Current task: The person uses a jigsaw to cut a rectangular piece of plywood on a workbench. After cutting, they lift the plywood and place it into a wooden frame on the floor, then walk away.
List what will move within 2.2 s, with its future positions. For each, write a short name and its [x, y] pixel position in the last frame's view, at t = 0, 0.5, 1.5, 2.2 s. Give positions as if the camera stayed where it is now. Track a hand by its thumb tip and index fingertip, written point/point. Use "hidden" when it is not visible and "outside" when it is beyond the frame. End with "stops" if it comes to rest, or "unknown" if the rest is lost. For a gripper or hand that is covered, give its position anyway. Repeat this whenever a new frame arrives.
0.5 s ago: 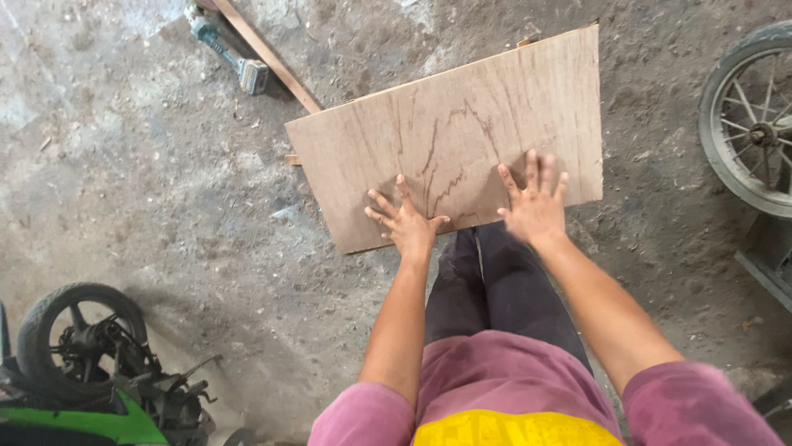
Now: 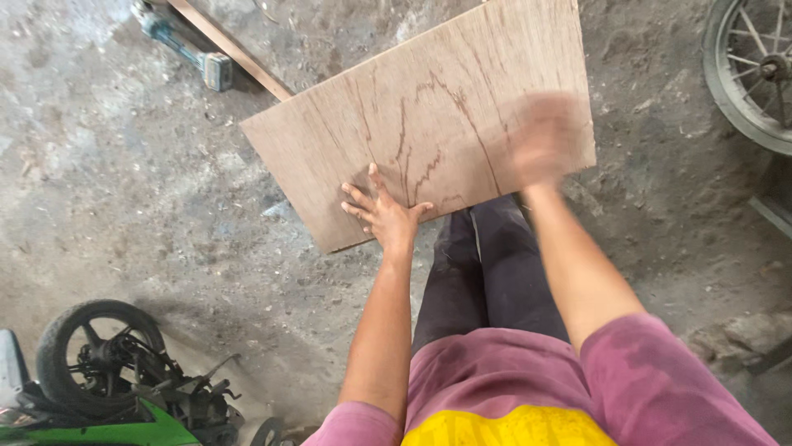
left hand: [435, 204]/[366, 154] [430, 205]/[363, 158] [556, 223]/[566, 207] outside/[791, 222]
right hand: [464, 119]/[477, 63] [412, 166]/[395, 108] [605, 204]/[658, 120] outside

